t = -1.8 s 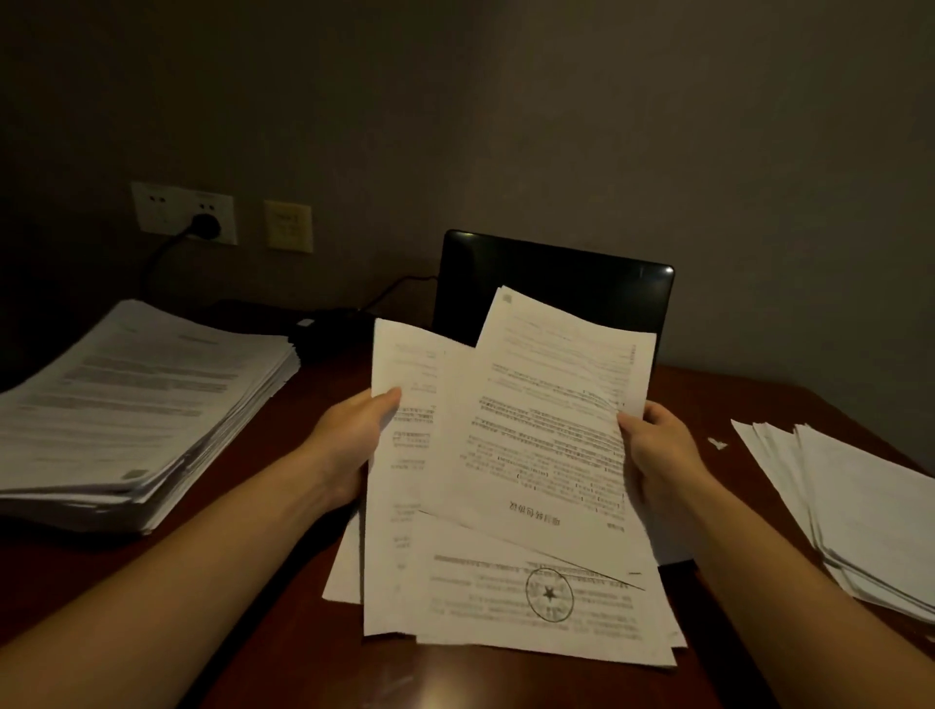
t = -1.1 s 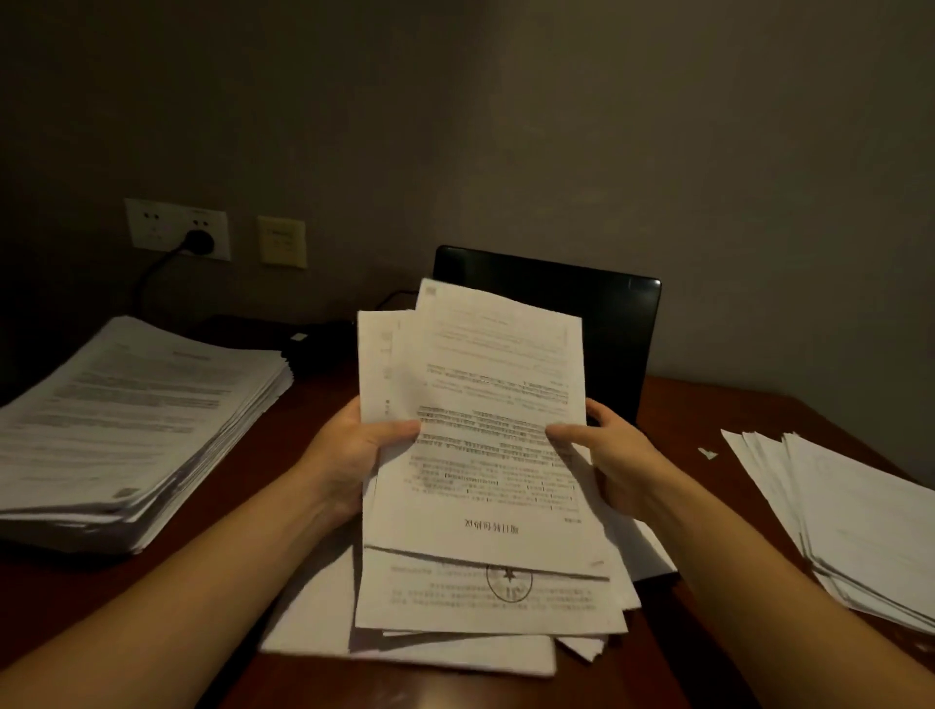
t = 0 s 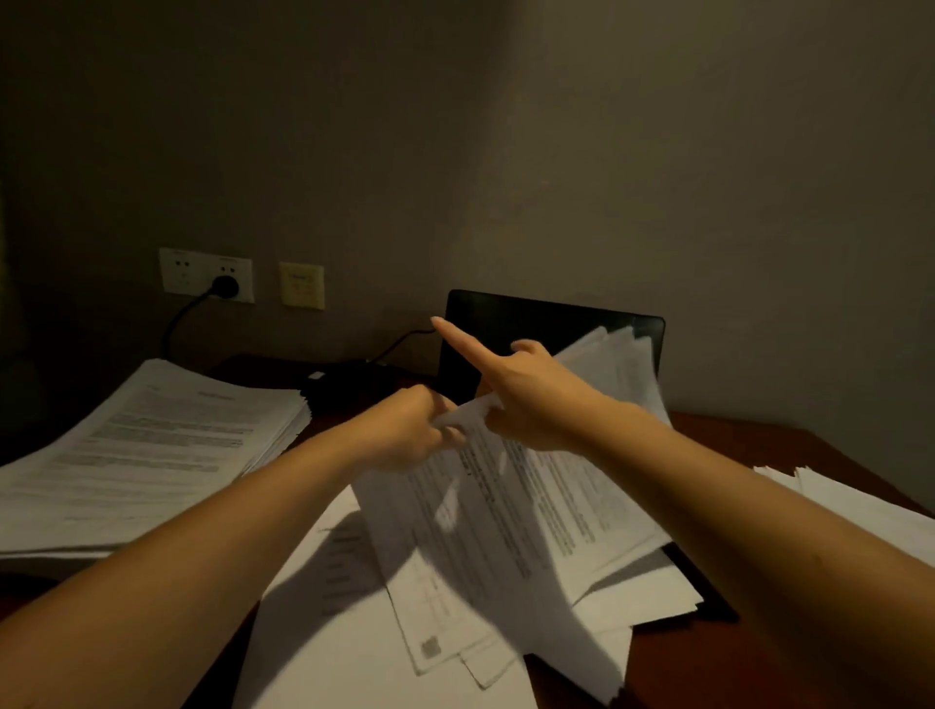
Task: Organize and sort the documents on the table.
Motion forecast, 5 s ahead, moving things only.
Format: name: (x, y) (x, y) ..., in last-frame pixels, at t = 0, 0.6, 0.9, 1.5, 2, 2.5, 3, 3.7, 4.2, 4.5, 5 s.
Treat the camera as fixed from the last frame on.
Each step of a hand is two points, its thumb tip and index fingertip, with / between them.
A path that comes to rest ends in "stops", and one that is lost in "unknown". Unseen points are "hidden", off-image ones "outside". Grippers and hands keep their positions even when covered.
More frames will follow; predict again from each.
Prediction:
sheaf of printed documents: (514, 504) (497, 416) (482, 524) (490, 596) (478, 595) (475, 542) (508, 365) (493, 389) (402, 402) (273, 426) (213, 454)
left hand: (468, 432)/(466, 439) (439, 433)/(439, 424) (381, 486)/(393, 501) (311, 504)/(276, 472) (334, 518)/(268, 444) (378, 505)/(383, 475) (414, 362)/(413, 341) (438, 423)/(438, 416) (303, 383)/(313, 376) (138, 406)/(137, 358) (70, 450)/(80, 441)
right hand: (488, 403)/(440, 308) (550, 416)/(558, 404) (549, 486)/(540, 480) (545, 556)/(548, 526) (538, 547)/(543, 523) (533, 525)/(536, 500) (564, 391)/(567, 366) (542, 433)/(537, 402) (447, 396)/(446, 388) (314, 433)/(297, 418) (205, 468)/(212, 458)

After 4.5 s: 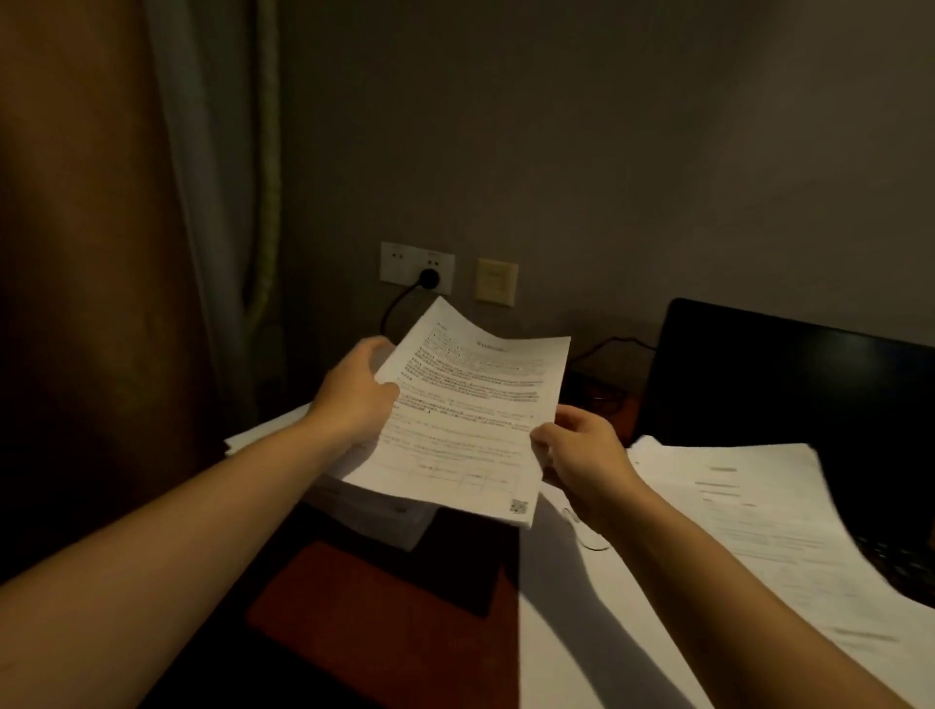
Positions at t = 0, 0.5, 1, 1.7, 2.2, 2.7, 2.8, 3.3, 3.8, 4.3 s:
sheaf of printed documents: (460, 412) (402, 428) (395, 407) stops
paper sheaf with hand and foot drawing: (606, 614) (606, 614) (606, 614) (660, 574) (745, 576) (727, 553) (712, 543) (697, 538) (704, 544) (712, 537)
left hand: (391, 382)/(390, 340) (333, 409)/(336, 402) (595, 505)/(586, 461) (808, 687)/(745, 560) (916, 690)/(922, 657) (877, 682)/(873, 651) outside/(840, 627) (837, 648)/(830, 641) (796, 598)/(853, 551) (805, 647)/(841, 512)
right hand: (536, 433)/(521, 415) (430, 445)/(431, 436) (605, 500)/(593, 493) (815, 685)/(818, 576) outside outside/(925, 616) outside/(903, 586) (870, 644)/(886, 556) (925, 645)/outside (879, 677)/(850, 622)

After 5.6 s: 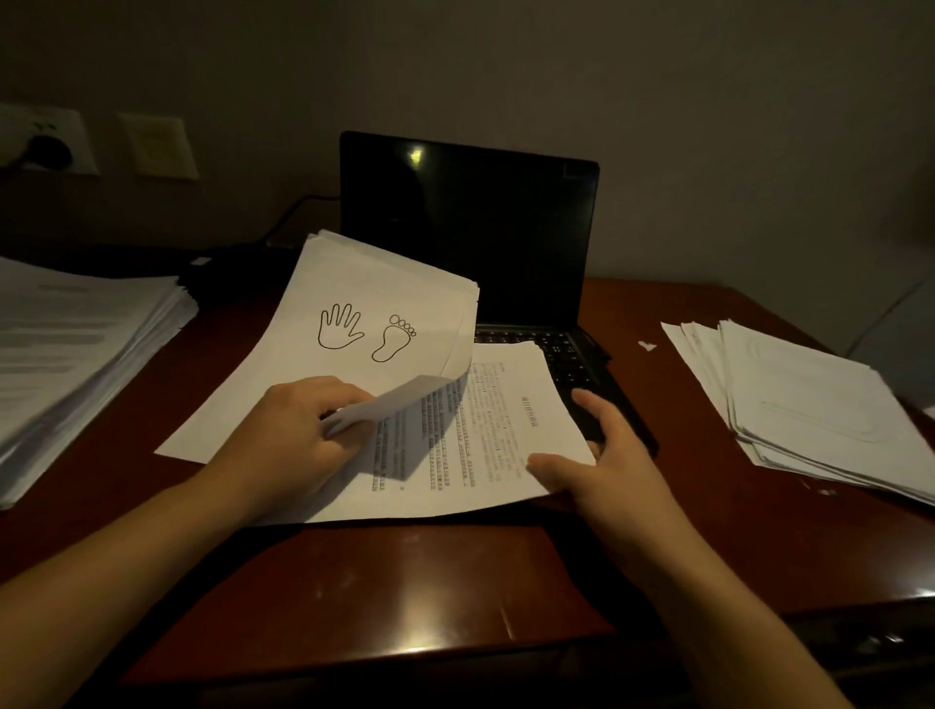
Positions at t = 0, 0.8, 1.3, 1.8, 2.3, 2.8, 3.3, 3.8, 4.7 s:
paper sheaf with hand and foot drawing: (351, 365) (346, 379) (346, 378) (367, 392) (374, 395) (370, 390) (368, 386) stops
left hand: (375, 418)/(385, 420) (389, 461)/(406, 433) (376, 478)/(419, 407) (431, 476)/(450, 445) (452, 506)/(466, 418) (426, 443)/(426, 447) (437, 502)/(445, 449) (410, 431)/(402, 441) (414, 430)/(410, 436)
right hand: (531, 466)/(569, 386) (514, 387)/(533, 299) (499, 333)/(536, 271) (512, 472)/(520, 389) (504, 451)/(533, 373) (489, 480)/(524, 394) (473, 462)/(525, 370) (503, 469)/(535, 381) (493, 470)/(531, 375)

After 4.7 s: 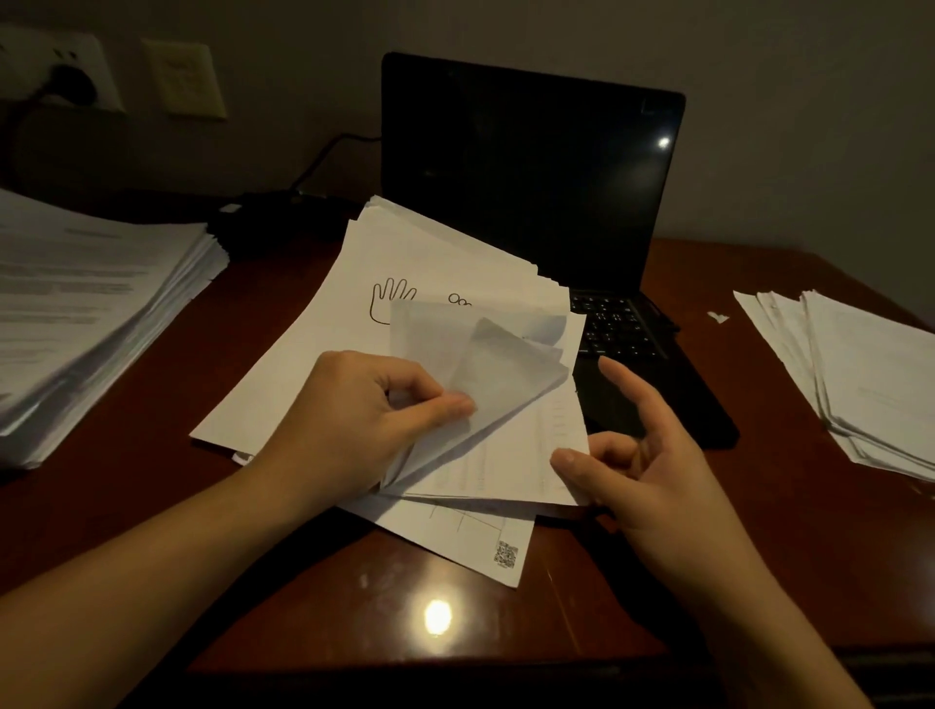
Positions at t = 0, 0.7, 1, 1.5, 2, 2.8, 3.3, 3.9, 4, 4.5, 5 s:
paper sheaf with hand and foot drawing: (409, 354) (427, 361) (447, 387) (455, 330) (481, 218) (422, 180) (168, 246) (75, 315) (77, 313) (36, 293) (36, 293)
left hand: (470, 407)/(462, 413) (478, 403)/(453, 243) (505, 479)/(503, 306) (326, 263)/(279, 215) (334, 148)/(327, 110) (242, 159)/(270, 163) outside outside outside (258, 301)/(254, 250) (496, 516)/(496, 400)
right hand: (556, 455)/(602, 347) (613, 354)/(651, 313) (547, 376)/(602, 283) (546, 311)/(611, 221) (572, 154)/(604, 107) (463, 179)/(471, 134) (159, 219)/(180, 181) (1, 320)/(61, 301) outside/(61, 299) (291, 315)/(303, 295) (592, 436)/(587, 417)

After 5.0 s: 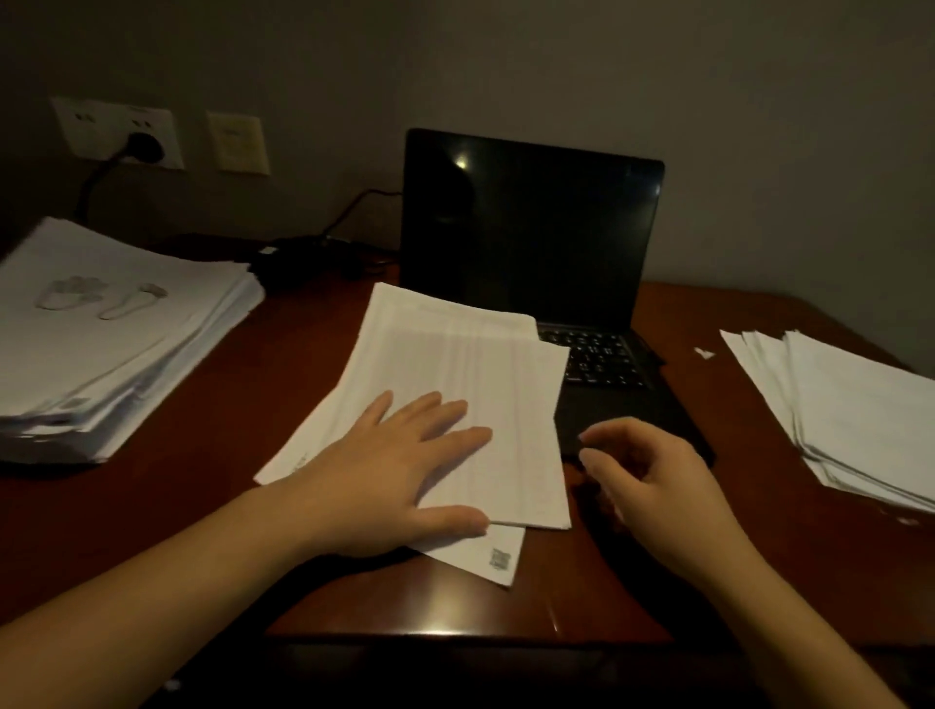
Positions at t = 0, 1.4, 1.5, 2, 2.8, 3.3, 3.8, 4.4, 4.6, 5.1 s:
left hand: (491, 516)/(494, 418) (451, 422)/(465, 340) (448, 439)/(499, 411) (460, 442)/(460, 450) (455, 442)/(469, 439) (474, 473)/(479, 453) (462, 456)/(460, 453) (471, 466)/(443, 463) (444, 428)/(459, 380) (453, 435)/(455, 442)
right hand: (577, 451)/(573, 435) (526, 466)/(555, 391) (518, 462)/(553, 390) (530, 479)/(556, 390) (533, 479)/(555, 388) (516, 467)/(556, 385) (534, 477)/(560, 386) (530, 471)/(562, 388) stops

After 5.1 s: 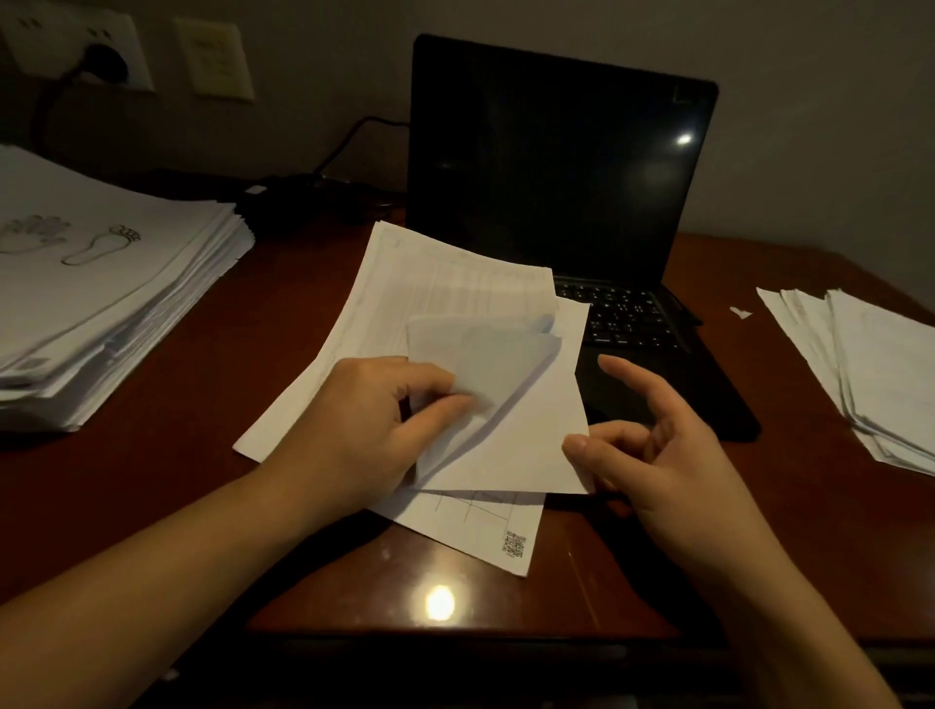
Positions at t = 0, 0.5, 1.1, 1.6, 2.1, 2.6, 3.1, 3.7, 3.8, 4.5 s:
sheaf of blank-backed papers: (450, 363) (444, 354) (420, 343) (426, 326) (433, 313) (419, 418) (314, 425) (307, 423) (309, 406) outside
printed document with QR code and table: (475, 523) (475, 523) (475, 459) (542, 396) (724, 155) (522, 320) (462, 368) (457, 305) (465, 275) (507, 89)
left hand: (478, 405)/(479, 412) (507, 450)/(522, 359) (462, 387)/(451, 278) (439, 356)/(452, 332) (481, 394)/(481, 403) (391, 423)/(336, 299) (369, 296)/(365, 310) (388, 282)/(400, 250) (387, 251)/(396, 221) (341, 86)/(372, 80)
right hand: (567, 439)/(600, 350) (583, 399)/(600, 320) (523, 428)/(593, 333) (615, 378)/(663, 285) (819, 161)/(820, 127) (620, 322)/(643, 283) (558, 356)/(589, 296) (545, 299)/(615, 233) (554, 274)/(597, 228) (608, 169)/(625, 135)

